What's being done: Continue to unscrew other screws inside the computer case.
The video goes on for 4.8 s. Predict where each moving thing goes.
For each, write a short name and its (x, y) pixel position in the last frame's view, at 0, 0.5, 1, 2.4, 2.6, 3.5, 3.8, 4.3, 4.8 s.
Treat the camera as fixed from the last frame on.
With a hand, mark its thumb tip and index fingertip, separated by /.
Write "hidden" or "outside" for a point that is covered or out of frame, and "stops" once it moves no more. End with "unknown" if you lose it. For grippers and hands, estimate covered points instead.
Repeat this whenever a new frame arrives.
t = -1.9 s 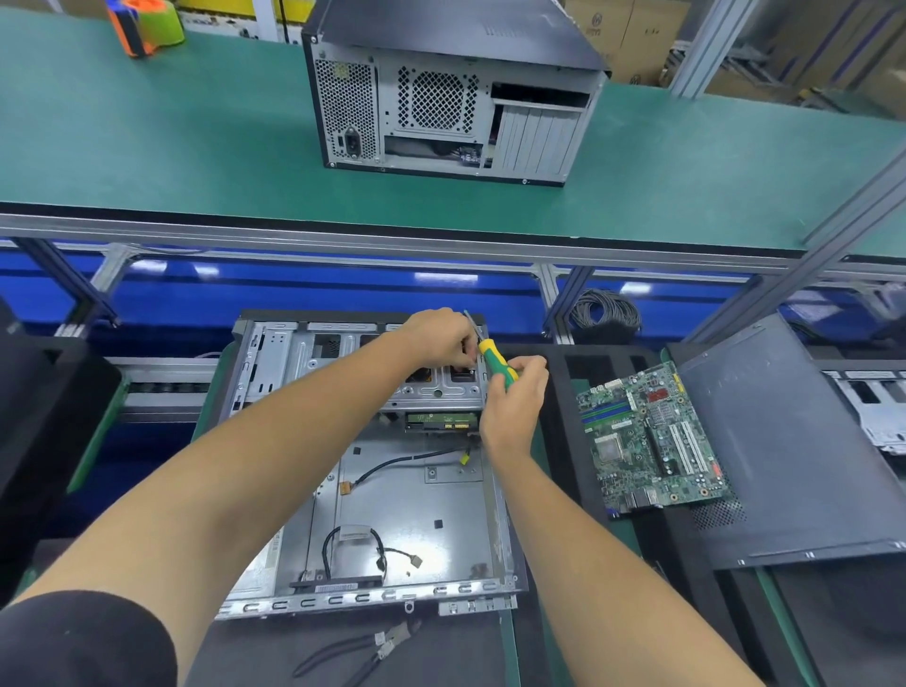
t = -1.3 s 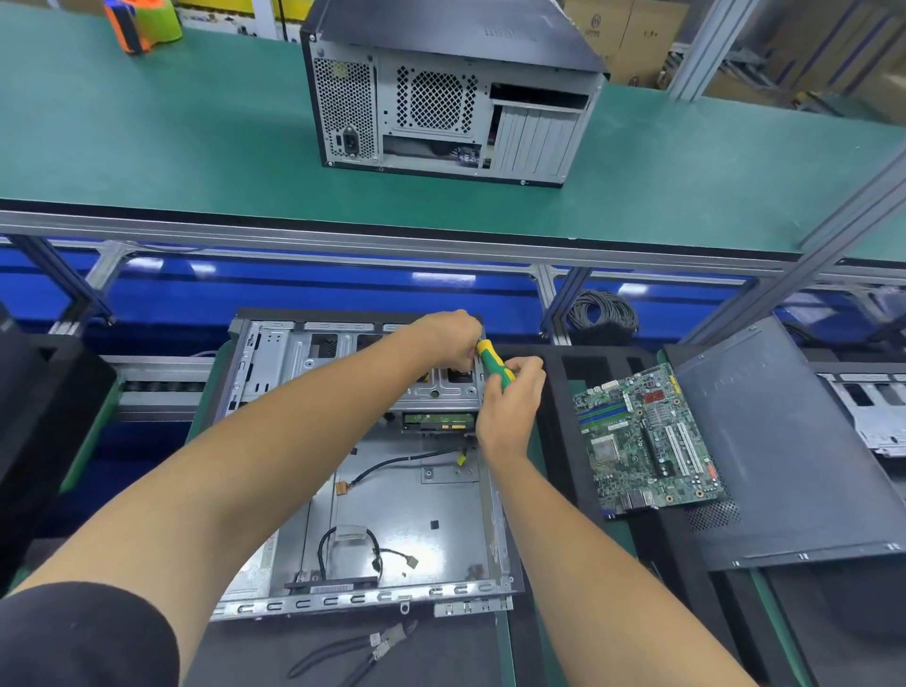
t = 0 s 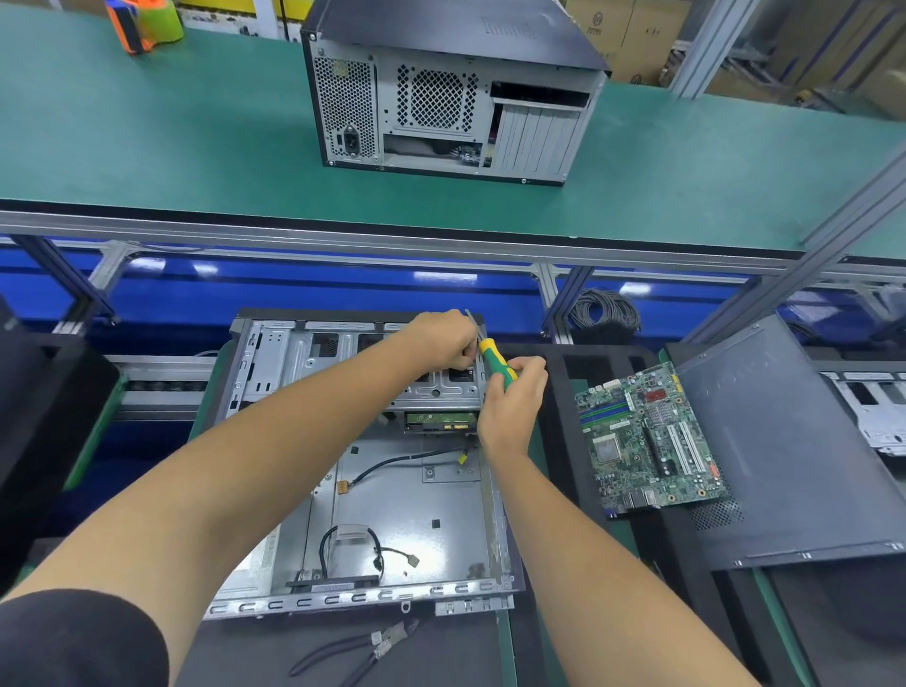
green and yellow screwdriver: (494, 358) (497, 359) (495, 359) (492, 300) (486, 300) stops
right hand: (508, 380)/(513, 370) (508, 380)/(512, 372) (509, 381)/(512, 371) (488, 278)/(507, 285) (481, 279)/(500, 284) (478, 282)/(495, 286) (477, 277)/(495, 283) (475, 282)/(493, 286) (473, 292)/(491, 291)

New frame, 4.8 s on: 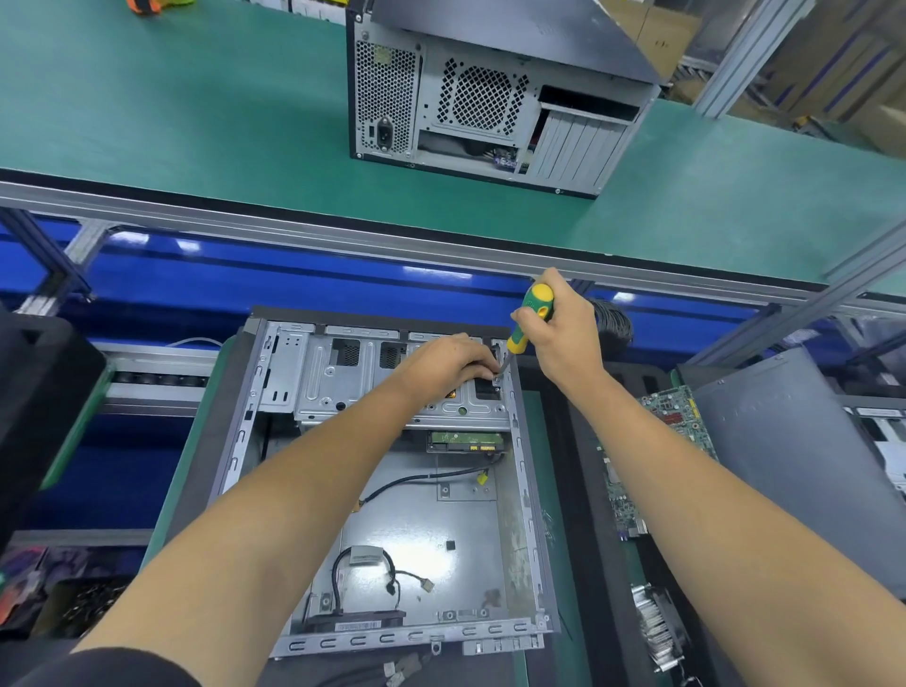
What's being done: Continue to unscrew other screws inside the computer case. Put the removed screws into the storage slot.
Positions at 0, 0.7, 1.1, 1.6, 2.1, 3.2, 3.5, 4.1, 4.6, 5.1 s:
green and yellow screwdriver: (528, 324) (527, 316) (549, 321) (585, 396) (653, 541) (622, 574) (629, 577) (630, 576) (630, 573) (578, 414)
left hand: (490, 373)/(495, 370) (494, 380)/(491, 374) (494, 374)/(484, 367) (534, 377)/(537, 372) (595, 479)/(583, 472) (548, 545)/(549, 538) (539, 541)/(568, 501) (557, 586)/(575, 570) (567, 611)/(572, 578) (498, 423)/(497, 420)
right hand: (516, 310)/(536, 310) (518, 298)/(537, 301) (562, 302)/(568, 313) (614, 411)/(611, 405) (643, 571)/(657, 553) (610, 589)/(616, 579) (618, 592)/(617, 579) (616, 598)/(622, 586) (620, 597)/(622, 582) (571, 426)/(569, 437)

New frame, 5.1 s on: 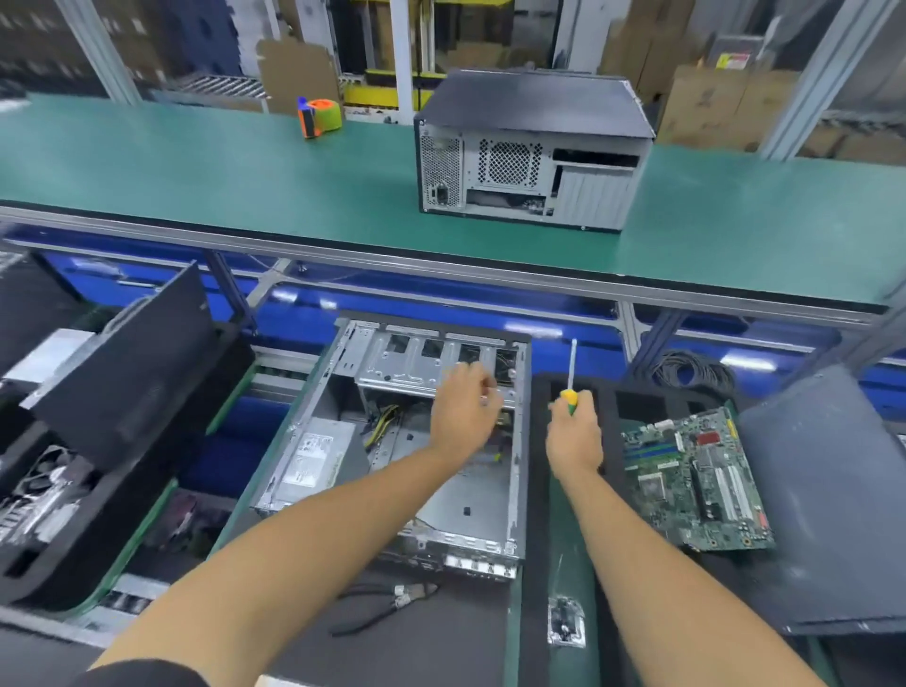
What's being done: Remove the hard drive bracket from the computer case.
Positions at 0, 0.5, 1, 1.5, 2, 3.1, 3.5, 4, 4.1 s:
green and yellow screwdriver: (569, 397) (532, 393) (537, 395) (541, 390) (598, 414) outside (875, 622) hidden hidden
hard drive with green circuit board: (482, 416) (482, 417) (479, 435) (427, 440) (547, 413) outside outside (844, 669) (854, 680)
dark grey case side panel: (828, 503) (828, 503) (828, 503) (828, 503) (828, 503) (828, 503) (824, 487) (797, 449) (798, 452)
left hand: (492, 391)/(492, 389) (470, 405)/(453, 414) (475, 443)/(453, 447) (414, 434)/(409, 429) (563, 383)/(573, 365) (858, 663)/(866, 686) (853, 665)/(860, 684) (836, 624)/(858, 646) (856, 636)/(864, 652)
right hand: (563, 407)/(561, 416) (529, 397)/(535, 405) (537, 403)/(536, 410) (538, 400)/(534, 408) (564, 435)/(576, 419) (888, 680)/outside (844, 602)/(854, 620) (827, 557)/(816, 578) (823, 558)/(818, 576)

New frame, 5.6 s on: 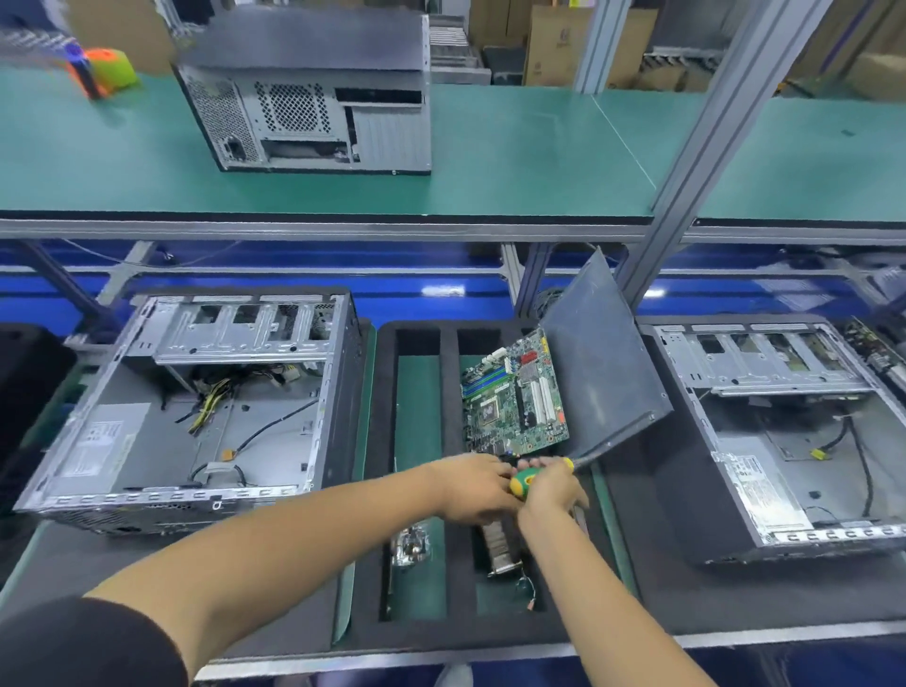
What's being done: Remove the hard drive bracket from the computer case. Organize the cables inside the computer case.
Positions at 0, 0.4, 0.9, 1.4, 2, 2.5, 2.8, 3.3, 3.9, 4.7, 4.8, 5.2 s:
green and yellow screwdriver: (532, 479) (386, 387) (296, 368) (290, 371) (291, 368) (297, 369) (295, 369) (298, 367) (298, 367) (294, 368) (289, 368) (249, 390)
bundle of black and yellow power cables: (212, 398) (212, 398) (212, 398) (266, 380) (289, 395) (273, 395) (264, 404) (263, 401) (274, 420) (291, 417) (292, 420) (303, 401)
left hand: (489, 514)/(504, 507) (315, 421)/(324, 414) (143, 415)/(155, 401) (219, 407)/(229, 380) (247, 423)/(259, 387) (220, 426)/(238, 390) (226, 417)/(230, 403) (199, 431)/(214, 402) (205, 445)/(216, 423) (224, 419)/(219, 417) (224, 421)/(224, 413) (200, 388)/(236, 392)
right hand: (542, 468)/(546, 464) (377, 395)/(395, 386) (299, 381)/(298, 374) (293, 381)/(297, 375) (289, 380)/(301, 374) (295, 379)/(303, 375) (296, 379)/(303, 374) (298, 379)/(303, 374) (299, 379)/(304, 375) (299, 378)/(302, 373) (297, 376)/(297, 370) (260, 413)/(256, 403)

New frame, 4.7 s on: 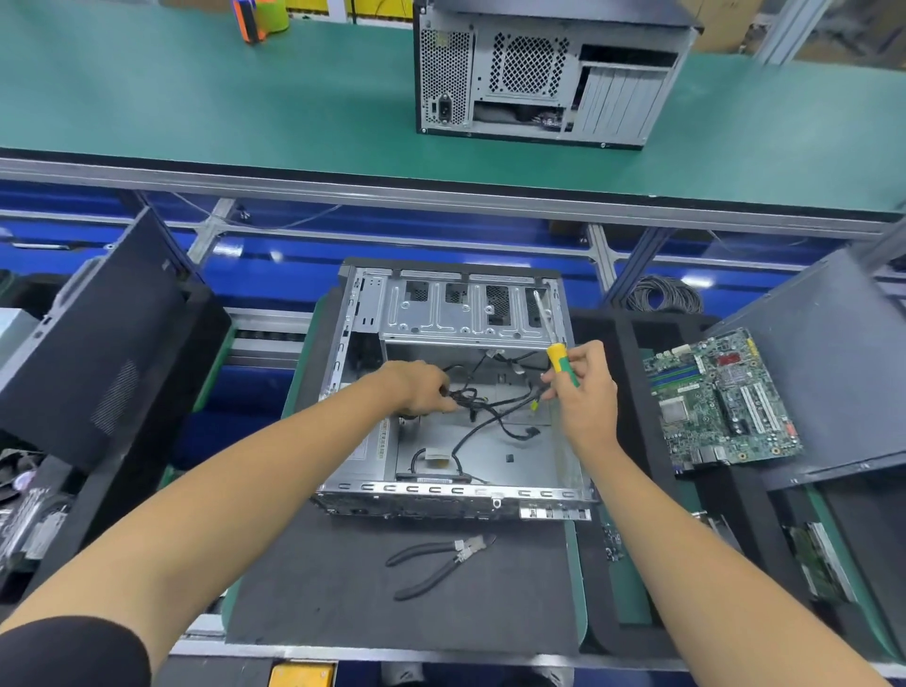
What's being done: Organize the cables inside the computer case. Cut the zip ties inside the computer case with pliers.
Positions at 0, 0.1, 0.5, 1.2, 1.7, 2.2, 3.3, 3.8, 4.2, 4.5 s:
green and yellow screwdriver: (559, 360) (556, 360) (510, 380) (399, 426) (346, 549) (344, 537) (335, 510) stops
black-handled cutting pliers: (440, 559) (440, 559) (440, 559) (440, 559) (425, 585) (407, 526) (458, 383) (457, 379) (460, 402) (476, 402)
bundle of black and yellow power cables: (474, 401) (475, 404) (484, 385) (484, 385) (484, 385) (484, 385) (484, 385) (484, 385) (484, 385) (450, 386)
left hand: (451, 404)/(435, 400) (452, 407)/(440, 397) (473, 375)/(480, 378) (412, 437)/(421, 403) (357, 549)/(361, 539) (368, 554)/(372, 532) (445, 393)/(437, 370) (454, 370)/(451, 356) (466, 380)/(441, 381) (458, 380)/(441, 387)
right hand: (557, 369)/(564, 365) (558, 367)/(559, 361) (510, 403)/(524, 394) (448, 599)/(414, 544) (449, 586)/(428, 547) (401, 561)/(391, 508) (493, 397)/(485, 370) (487, 419)/(452, 416) (453, 428)/(469, 406) (478, 431)/(474, 420)

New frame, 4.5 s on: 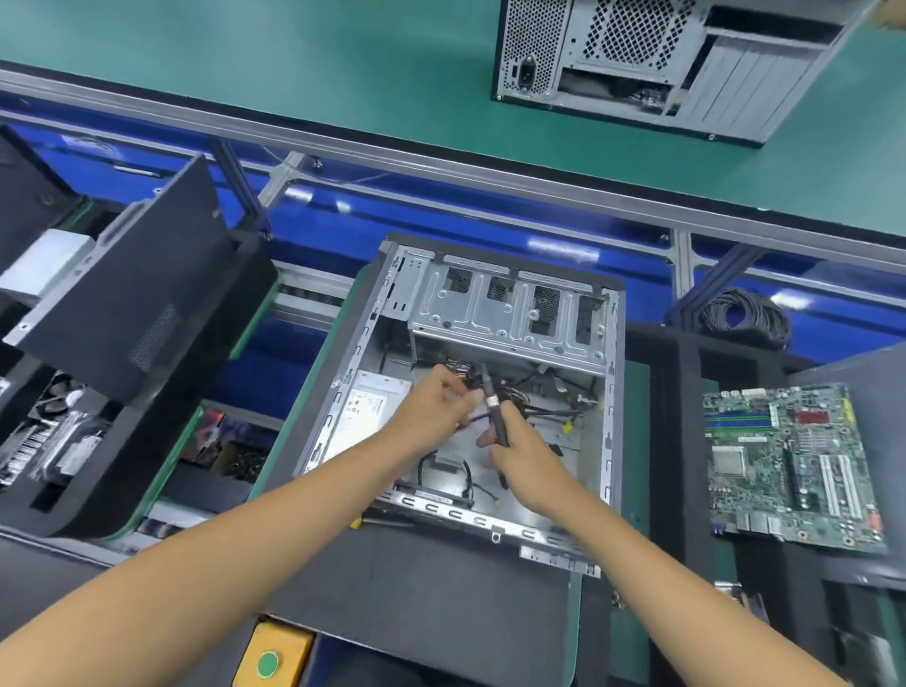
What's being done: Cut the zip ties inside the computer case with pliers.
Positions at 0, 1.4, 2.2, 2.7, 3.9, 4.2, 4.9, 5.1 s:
black-handled cutting pliers: (497, 418) (504, 423) (522, 409) (518, 420) (526, 408) (538, 405) (506, 400) (503, 392)
bundle of black and yellow power cables: (478, 384) (479, 382) (483, 387) (482, 393) (482, 402) (494, 411) (476, 419) (479, 420)
left hand: (482, 390)/(463, 393) (470, 386)/(458, 370) (480, 380)/(463, 370) (471, 397)/(470, 377) (500, 401)/(466, 383) (491, 394)/(471, 386) (456, 384)/(458, 375) (469, 395)/(460, 372)
right hand: (493, 450)/(491, 437) (504, 456)/(500, 439) (536, 438)/(521, 423) (558, 441)/(528, 438) (546, 428)/(530, 430) (561, 423)/(545, 430) (551, 430)/(521, 426) (552, 420)/(527, 422)

